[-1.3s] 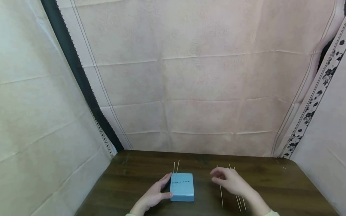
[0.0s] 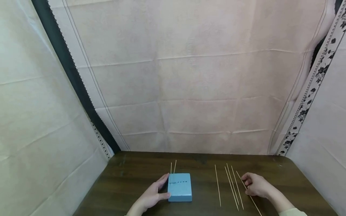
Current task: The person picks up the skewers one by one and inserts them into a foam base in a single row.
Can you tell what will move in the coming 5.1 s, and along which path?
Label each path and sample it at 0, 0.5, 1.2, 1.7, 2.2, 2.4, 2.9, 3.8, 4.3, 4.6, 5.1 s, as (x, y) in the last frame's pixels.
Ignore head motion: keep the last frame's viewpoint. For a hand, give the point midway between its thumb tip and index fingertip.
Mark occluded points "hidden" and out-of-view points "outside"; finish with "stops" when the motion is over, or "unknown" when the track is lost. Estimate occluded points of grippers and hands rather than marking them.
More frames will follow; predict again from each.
thin wooden skewer: (249, 194) (253, 196) (256, 197) (254, 195) (249, 191) (243, 186) (218, 180) (189, 162) (184, 165) stops
right hand: (243, 186) (247, 187) (248, 184) (246, 184) (240, 179) (236, 175) (215, 170) (188, 160) (183, 162) stops

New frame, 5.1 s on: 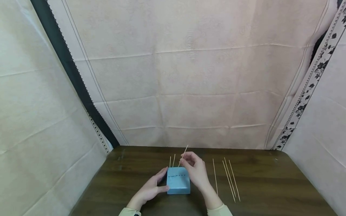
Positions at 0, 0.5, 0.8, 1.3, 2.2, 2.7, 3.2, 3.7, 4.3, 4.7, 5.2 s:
right hand: (180, 158) (177, 160) (176, 160) (176, 161) (176, 161) (175, 162) (175, 164) (175, 164) (177, 164) (203, 165) (231, 171)

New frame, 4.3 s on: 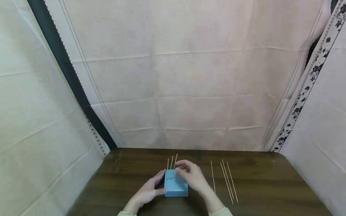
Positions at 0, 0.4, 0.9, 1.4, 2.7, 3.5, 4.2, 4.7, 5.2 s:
thin wooden skewer: (232, 182) (232, 182) (232, 182) (233, 183) (235, 183) (237, 184) (239, 180) (232, 174) (217, 162)
right hand: (175, 166) (200, 167) (229, 173) (230, 175) (233, 176) (234, 178) (236, 173) (228, 163) (216, 157)

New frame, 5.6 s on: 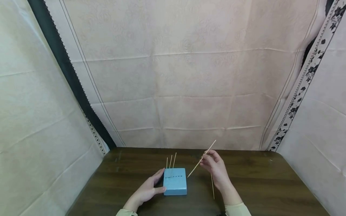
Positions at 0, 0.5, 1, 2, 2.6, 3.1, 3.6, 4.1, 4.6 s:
thin wooden skewer: (202, 158) (188, 159) (186, 160) (180, 161) (179, 162) stops
right hand: (203, 155) (187, 156) (184, 158) (178, 161) (176, 162) (176, 163) stops

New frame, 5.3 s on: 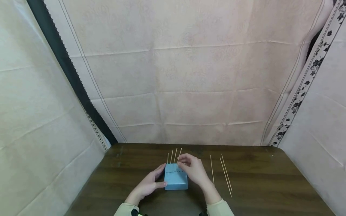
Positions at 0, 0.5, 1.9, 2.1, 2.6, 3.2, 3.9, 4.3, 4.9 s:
right hand: (177, 161) (178, 162) (191, 167) (198, 168) (214, 168) (226, 169) stops

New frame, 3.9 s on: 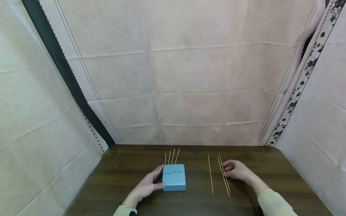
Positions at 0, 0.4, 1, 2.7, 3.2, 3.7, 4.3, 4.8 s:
thin wooden skewer: (225, 173) (225, 174) (225, 173) (228, 175) (230, 173) (228, 163) (207, 158) (188, 153)
right hand: (222, 170) (222, 170) (223, 170) (226, 171) (227, 169) (224, 157) (206, 153) (186, 152)

